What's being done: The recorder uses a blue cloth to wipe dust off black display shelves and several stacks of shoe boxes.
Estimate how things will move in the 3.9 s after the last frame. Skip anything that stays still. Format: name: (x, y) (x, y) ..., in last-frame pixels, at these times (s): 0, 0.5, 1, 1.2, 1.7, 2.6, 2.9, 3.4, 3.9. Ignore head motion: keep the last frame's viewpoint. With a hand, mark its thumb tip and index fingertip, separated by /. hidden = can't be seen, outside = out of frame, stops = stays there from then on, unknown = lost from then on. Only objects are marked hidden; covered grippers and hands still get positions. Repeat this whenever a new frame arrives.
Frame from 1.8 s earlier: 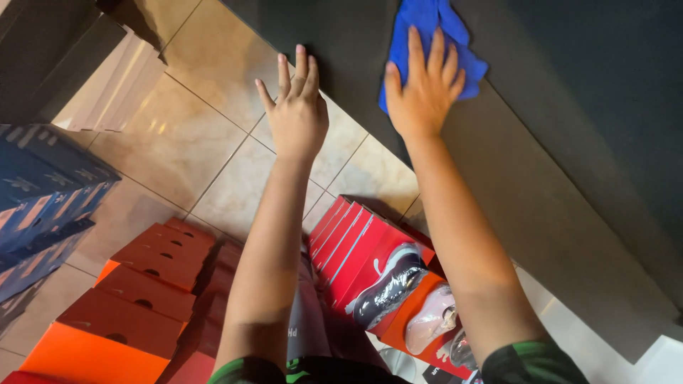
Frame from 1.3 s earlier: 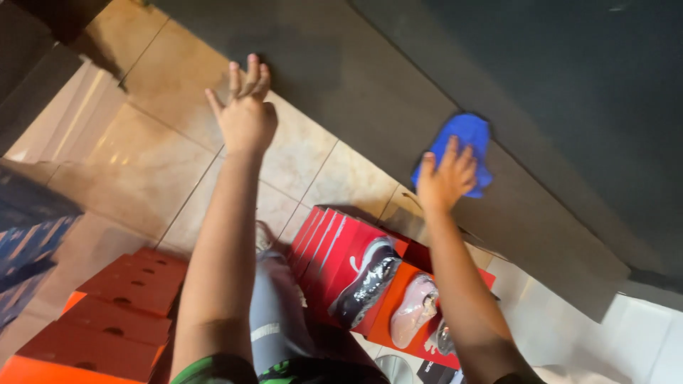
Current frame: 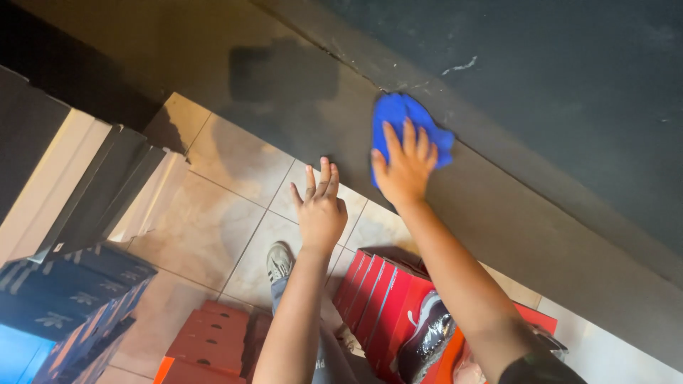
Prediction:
blue cloth: (409, 133) (400, 144) (311, 95) (247, 57) (272, 81) (307, 131) (228, 71) outside (206, 62)
left hand: (333, 202)/(334, 166) (330, 204)/(334, 169) (291, 184)/(283, 156) (200, 135)/(181, 106) (191, 131)/(171, 87) (189, 134)/(185, 96) (194, 137)/(195, 107) (195, 171)/(189, 152) (247, 104)/(180, 45)
right hand: (375, 154)/(386, 126) (377, 170)/(380, 141) (293, 124)/(288, 94) (226, 85)/(223, 52) (255, 117)/(253, 82) (290, 165)/(290, 133) (212, 111)/(207, 81) outside (260, 69)/(238, 51)

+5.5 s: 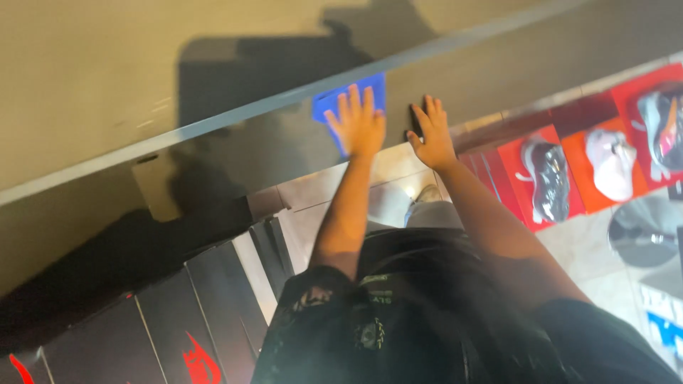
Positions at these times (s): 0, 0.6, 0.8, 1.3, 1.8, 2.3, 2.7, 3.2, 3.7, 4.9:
blue cloth: (350, 109) (284, 157) (310, 142) (344, 124) (332, 162) (347, 143) (355, 108) (344, 116) (373, 102) (401, 88)
left hand: (371, 109)/(362, 87) (317, 167)/(291, 149) (343, 151)/(324, 130) (372, 131)/(355, 110) (358, 172)/(339, 147) (384, 153)/(357, 128) (388, 121)/(365, 93) (376, 140)/(356, 104) (408, 120)/(388, 79) (432, 116)/(421, 71)
right hand: (407, 133)/(413, 106) (411, 128)/(407, 112) (419, 129)/(416, 114) (401, 175)/(396, 163) (455, 144)/(452, 131) (447, 154)/(446, 143) (438, 166)/(437, 153) (503, 175)/(502, 162) (488, 175)/(485, 162) (527, 132)/(534, 115)

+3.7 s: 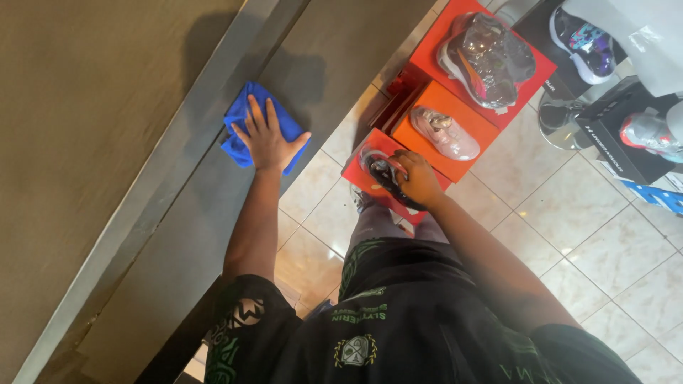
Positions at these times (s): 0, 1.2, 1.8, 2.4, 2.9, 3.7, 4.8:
blue cloth: (260, 126) (281, 107) (307, 134) (342, 60) (392, 3) (296, 73) outside
left hand: (304, 134)/(267, 100) (324, 126)/(294, 86) (353, 143)/(316, 113) (393, 76)/(361, 29) (444, 13)/outside (335, 83)/(317, 58) outside
right hand: (395, 171)/(389, 159) (416, 123)/(417, 105) (455, 139)/(456, 121) (438, 99)/(448, 78) (451, 104)/(461, 87) (457, 124)/(461, 111) (467, 109)/(466, 98)

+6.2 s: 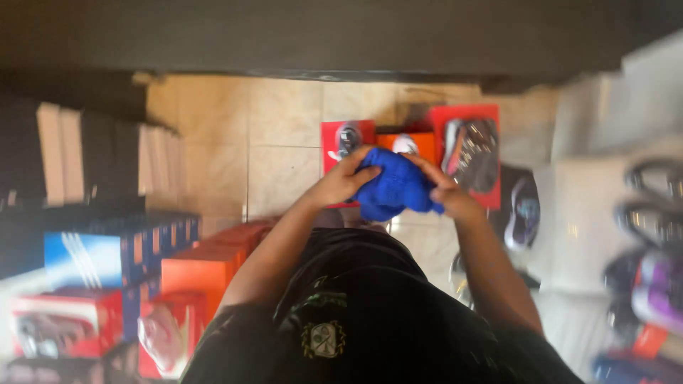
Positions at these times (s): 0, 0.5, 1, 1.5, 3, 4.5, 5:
blue cloth: (396, 185) (324, 146) (201, 308) (165, 314) (123, 327) outside outside
left hand: (377, 170)/(381, 157) (199, 224)/(172, 208) (188, 322)/(162, 302) outside (112, 338)/(91, 336) outside outside
right hand: (439, 194)/(411, 151) (322, 164)/(341, 135) (233, 335)/(197, 290) (174, 329)/(177, 312) (120, 329)/(104, 318) outside outside

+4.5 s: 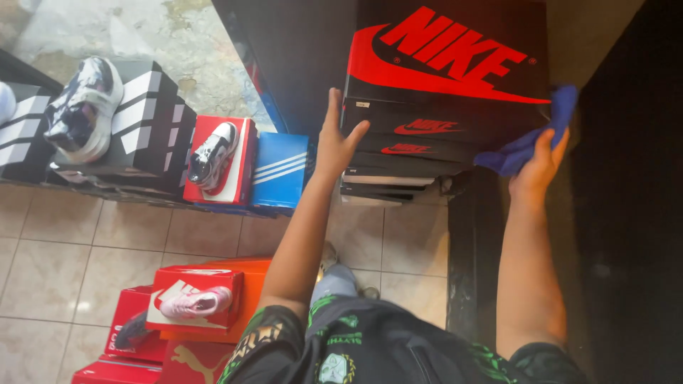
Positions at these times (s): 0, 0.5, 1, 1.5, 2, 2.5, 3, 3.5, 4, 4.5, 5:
blue cloth: (534, 141) (545, 119) (472, 68) (432, 39) (414, 40) (420, 41) (432, 46) (415, 39) (365, 54) (410, 58) (454, 65)
left hand: (366, 128)/(335, 96) (351, 124)/(345, 108) (348, 124)/(338, 95) (342, 126)/(337, 99) (345, 128)/(344, 104) (343, 126)/(341, 101) (342, 126)/(338, 99) (340, 125)/(334, 98) (339, 124)/(333, 99) (341, 129)/(335, 103) (344, 130)/(338, 103)
right hand: (550, 137)/(561, 124) (553, 127)/(569, 112) (446, 67)/(445, 38) (400, 30)/outside (383, 41)/(391, 2) (393, 61)/(390, 17) (405, 66)/(401, 22) (386, 56)/(384, 10) (340, 60)/(340, 20) (377, 59)/(397, 18) (411, 53)/(443, 21)

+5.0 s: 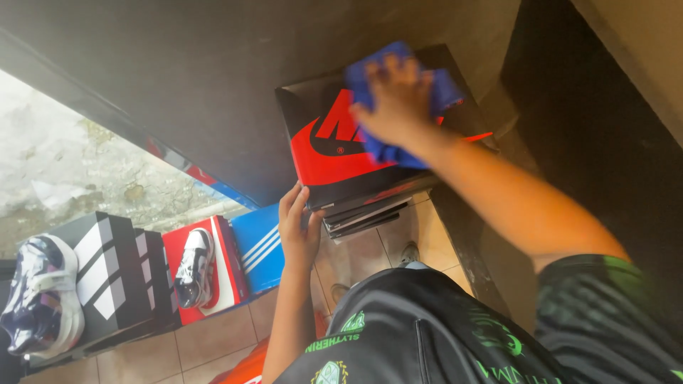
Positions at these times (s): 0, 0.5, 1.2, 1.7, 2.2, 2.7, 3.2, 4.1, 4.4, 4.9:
blue cloth: (400, 102) (443, 127) (361, 161) (416, 128) (434, 97) (403, 84) (306, 128) (449, 103) (335, 147) (494, 101)
right hand: (355, 108)/(372, 65) (393, 128)/(416, 85) (338, 173)/(337, 129) (369, 138)/(388, 93) (385, 89)/(412, 49) (364, 91)/(370, 51) (279, 137)/(274, 95) (408, 103)/(424, 63) (318, 164)/(303, 118) (486, 79)/(478, 70)

